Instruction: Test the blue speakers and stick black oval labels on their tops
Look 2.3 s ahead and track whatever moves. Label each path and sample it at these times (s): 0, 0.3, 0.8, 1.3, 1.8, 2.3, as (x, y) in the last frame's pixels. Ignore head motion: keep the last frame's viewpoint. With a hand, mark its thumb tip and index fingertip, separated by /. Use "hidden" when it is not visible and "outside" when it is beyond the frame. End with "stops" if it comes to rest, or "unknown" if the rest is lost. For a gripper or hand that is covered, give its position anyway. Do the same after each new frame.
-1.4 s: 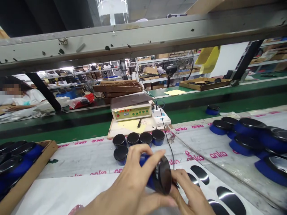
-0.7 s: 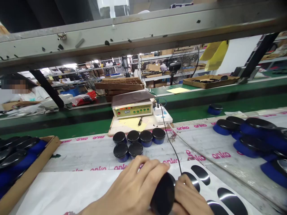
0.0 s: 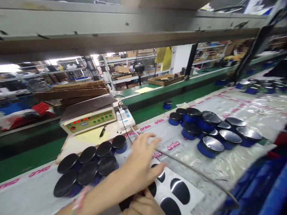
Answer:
black test cable: (128, 136) (140, 149) (138, 151) (107, 166) (106, 151) (111, 152)
blue speaker with black top: (210, 146) (216, 147) (118, 163) (98, 183) (100, 192) (97, 202)
left hand: (161, 164)/(162, 142) (239, 163)/(218, 135) (106, 151)/(123, 150) (73, 178)/(94, 164) outside/(79, 184) outside
right hand: (126, 210)/outside (120, 208)/(123, 198) (144, 181)/(139, 182) (103, 203)/outside (110, 197)/(105, 202) (114, 198)/(106, 213)

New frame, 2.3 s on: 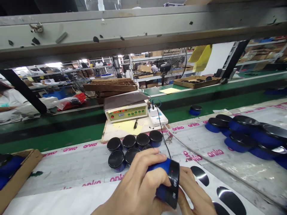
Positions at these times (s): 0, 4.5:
black test cable: (165, 142) (199, 146)
blue speaker with black top: (165, 181) (165, 150)
left hand: (170, 185)/(168, 182) (162, 159)/(160, 135)
right hand: (176, 183)/(173, 193) (208, 179)/(202, 174)

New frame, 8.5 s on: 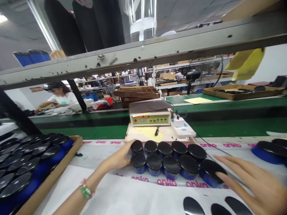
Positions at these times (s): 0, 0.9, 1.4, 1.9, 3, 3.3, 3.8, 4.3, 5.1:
blue speaker with black top: (137, 147) (127, 146) (121, 142) (113, 144) (110, 146) stops
blue speaker with black top: (139, 162) (139, 162) (139, 162) (131, 167) (136, 173) stops
blue speaker with black top: (151, 148) (151, 148) (151, 148) (151, 148) (143, 147) (139, 148) (136, 149) (136, 149) (152, 146)
blue speaker with black top: (165, 149) (165, 149) (165, 149) (165, 149) (160, 147) (153, 137) (102, 160) (108, 162) (108, 162)
blue speaker with black top: (154, 164) (154, 164) (154, 164) (154, 164) (154, 164) (154, 164) (154, 164) (153, 165) (154, 171)
left hand: (131, 158)/(136, 140) (131, 150)/(126, 137) (124, 148)/(121, 134) (117, 144)/(117, 134) (146, 158)/(148, 141) (138, 157)/(139, 137) (101, 142)/(110, 139) (127, 170)/(130, 155) (160, 149)/(156, 142)
right hand: (220, 177)/(212, 160) (134, 146)/(133, 136) (118, 142)/(116, 136) (126, 174)/(123, 170) (156, 151)/(152, 143) (151, 139)/(146, 134) (99, 166)/(95, 165) (156, 179)/(144, 154) (159, 186)/(152, 162)

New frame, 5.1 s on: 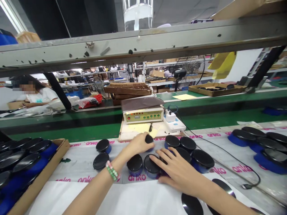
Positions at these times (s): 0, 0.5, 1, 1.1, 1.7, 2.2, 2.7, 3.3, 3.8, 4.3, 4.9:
black test cable: (229, 155) (229, 155) (229, 155) (229, 155) (219, 143) (211, 148) (198, 140) (194, 136) (195, 146) (190, 148) (199, 158)
blue speaker with black top: (135, 165) (138, 159) (154, 143) (155, 144) (152, 141) stops
blue speaker with black top: (149, 142) (161, 145) stops
blue speaker with black top: (272, 161) (272, 161) (272, 161) (272, 161) (272, 161) (262, 152) (165, 169) (162, 161) (162, 160) (157, 154) (163, 165)
left hand: (156, 143)/(152, 137) (137, 169)/(140, 152) (149, 148)/(147, 140) (148, 147)/(147, 142) (155, 151)/(150, 138) (176, 155)/(176, 152) (163, 144)/(184, 153) (159, 139)/(175, 149) (163, 141)/(168, 143) (155, 138)/(161, 138) (172, 164)/(168, 145)
right hand: (158, 179)/(149, 157) (211, 171)/(206, 152) (248, 189)/(237, 178) (251, 193)/(238, 183) (234, 165)/(225, 165) (253, 148)/(273, 154) (191, 172)/(204, 170) (185, 167)/(193, 170) (179, 170)/(179, 183) (195, 179)/(176, 163) (183, 181)/outside

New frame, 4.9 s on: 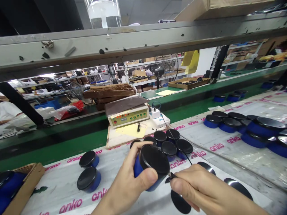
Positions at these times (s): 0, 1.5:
blue speaker with black top: (152, 166) (120, 137)
left hand: (155, 166)/(152, 145) (128, 147)/(123, 131)
right hand: (169, 179)/(189, 210) (207, 144)/(206, 149)

